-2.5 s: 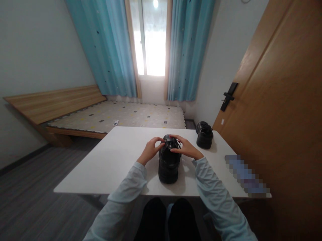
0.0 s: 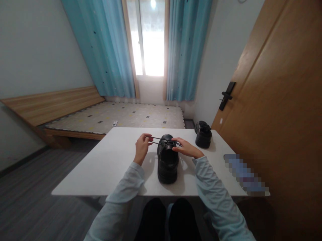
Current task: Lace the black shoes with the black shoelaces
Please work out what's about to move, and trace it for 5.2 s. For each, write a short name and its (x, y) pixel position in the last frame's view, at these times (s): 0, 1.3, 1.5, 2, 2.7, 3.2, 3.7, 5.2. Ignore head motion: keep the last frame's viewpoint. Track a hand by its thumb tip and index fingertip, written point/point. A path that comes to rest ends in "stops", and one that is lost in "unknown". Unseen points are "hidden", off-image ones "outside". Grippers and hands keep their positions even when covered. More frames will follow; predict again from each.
black shoelace: (158, 141) (156, 136) (159, 142) (171, 141) (171, 141) (171, 140) (170, 141) (174, 140)
left hand: (150, 138)/(152, 136) (144, 134)/(146, 132) (145, 134)/(147, 132) (167, 148)/(167, 140) (167, 149)/(165, 138) (167, 149)/(165, 141) (163, 143)/(163, 142) (169, 152)/(168, 136)
right hand: (171, 149)/(169, 140) (174, 140)/(174, 141) (175, 139)/(176, 141) (176, 141)/(175, 141) (176, 141)/(176, 142) stops

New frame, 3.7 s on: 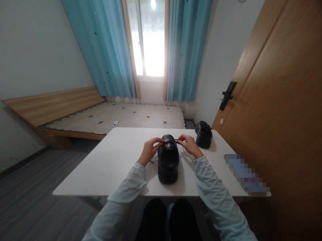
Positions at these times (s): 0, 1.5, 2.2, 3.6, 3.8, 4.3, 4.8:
black shoelace: (171, 141) (175, 140) (181, 136) (191, 133) (195, 132) (208, 131) (186, 134)
left hand: (163, 143)/(164, 143) (170, 153)/(168, 136) (168, 152)/(167, 139) (165, 146)/(164, 139) (166, 149)/(165, 141) stops
right hand: (177, 141)/(178, 142) (177, 140)/(178, 140) (185, 133)/(186, 132) (209, 122)/(212, 122) (212, 122)/(215, 121) (230, 120)/(235, 118) (189, 120)/(189, 117)

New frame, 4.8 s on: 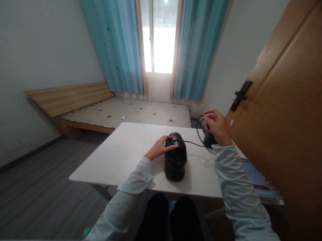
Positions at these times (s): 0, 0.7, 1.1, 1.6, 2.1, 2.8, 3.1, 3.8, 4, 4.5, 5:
black shoelace: (199, 133) (190, 148) (191, 139) (191, 141) (190, 134) (167, 136) (170, 137) (159, 136) (151, 136) (125, 146) (123, 147)
left hand: (175, 147)/(174, 139) (175, 147)/(173, 139) (175, 147)/(173, 139) (175, 147)/(173, 139) (175, 146)/(171, 134) (172, 142)/(174, 142) (175, 145)/(175, 144) (156, 125)/(157, 131) (148, 125)/(146, 129) (130, 135)/(130, 135) (154, 135)/(150, 133)
right hand: (204, 118)/(204, 115) (186, 143)/(187, 147) (193, 130)/(193, 132) (197, 127)/(198, 131) (187, 124)/(186, 126) (163, 132)/(161, 131) (168, 131)/(167, 130) (177, 138)/(175, 135) (180, 141)/(177, 138) (179, 149)/(177, 143) (180, 149)/(178, 145)

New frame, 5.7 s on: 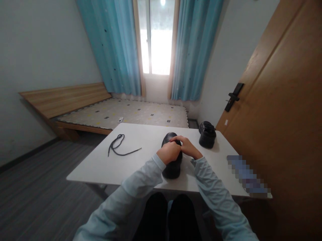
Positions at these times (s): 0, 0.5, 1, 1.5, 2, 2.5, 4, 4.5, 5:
black leather shoe: (172, 163) (171, 165) (171, 165) (174, 164) (174, 165) (175, 165) (178, 163) (174, 155) (174, 155)
gray insole: hidden hidden hidden hidden hidden hidden (168, 155) (149, 142) (125, 139)
left hand: (175, 153)/(175, 154) (177, 155)/(176, 156) (177, 153)/(176, 155) (176, 150)/(175, 151) (177, 147)/(179, 145) (180, 143)/(182, 142) (173, 164)/(171, 150) (144, 142)/(149, 136) (122, 139)/(125, 135)
right hand: (174, 147)/(170, 143) (172, 146)/(170, 143) (172, 146)/(170, 143) (173, 145)/(170, 143) (175, 145)/(171, 142) (175, 140)/(172, 142) (178, 140)/(175, 137) (174, 146)/(174, 130) (175, 146)/(171, 141)

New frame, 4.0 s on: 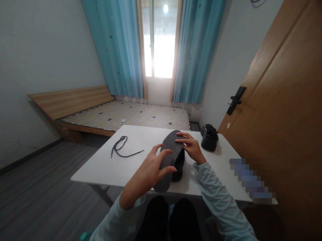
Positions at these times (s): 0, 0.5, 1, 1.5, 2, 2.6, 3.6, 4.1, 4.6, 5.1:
black leather shoe: (178, 166) (174, 158) (175, 158) (174, 158) (173, 154) (168, 150) (125, 140) (124, 139) (122, 143) (122, 143)
gray insole: (168, 159) (151, 145) (128, 141) (122, 148) (122, 148) (122, 148) hidden hidden hidden hidden
left hand: (174, 168)/(172, 153) (145, 145)/(151, 139) (124, 141)/(127, 137) (164, 146)/(166, 143) (179, 173)/(179, 163) (169, 162)/(172, 156) (122, 149)/(124, 144) (128, 148)/(127, 142) (169, 146)/(167, 144) (168, 149)/(169, 151)
right hand: (179, 144)/(176, 140) (175, 149)/(175, 133) (176, 149)/(172, 144) (176, 148)/(172, 144) (175, 149)/(171, 145) (177, 143)/(174, 139) (180, 144)/(178, 143) (180, 144)/(177, 144) (180, 144)/(178, 144) (198, 137)/(195, 135)

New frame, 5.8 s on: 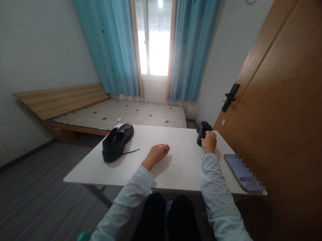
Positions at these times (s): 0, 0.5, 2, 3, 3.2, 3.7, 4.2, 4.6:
black leather shoe with lace: (204, 133) (198, 136) (170, 155) stops
left hand: (167, 150)/(169, 151) (167, 149)/(168, 150) (168, 145)/(166, 144) (168, 145)/(166, 145) (168, 144)/(166, 145) (168, 146)/(168, 144) (167, 143)/(165, 145) (161, 138)/(160, 141)
right hand: (204, 137)/(204, 133) (193, 139)/(193, 134) (174, 168)/(166, 160) (170, 149)/(168, 140) stops

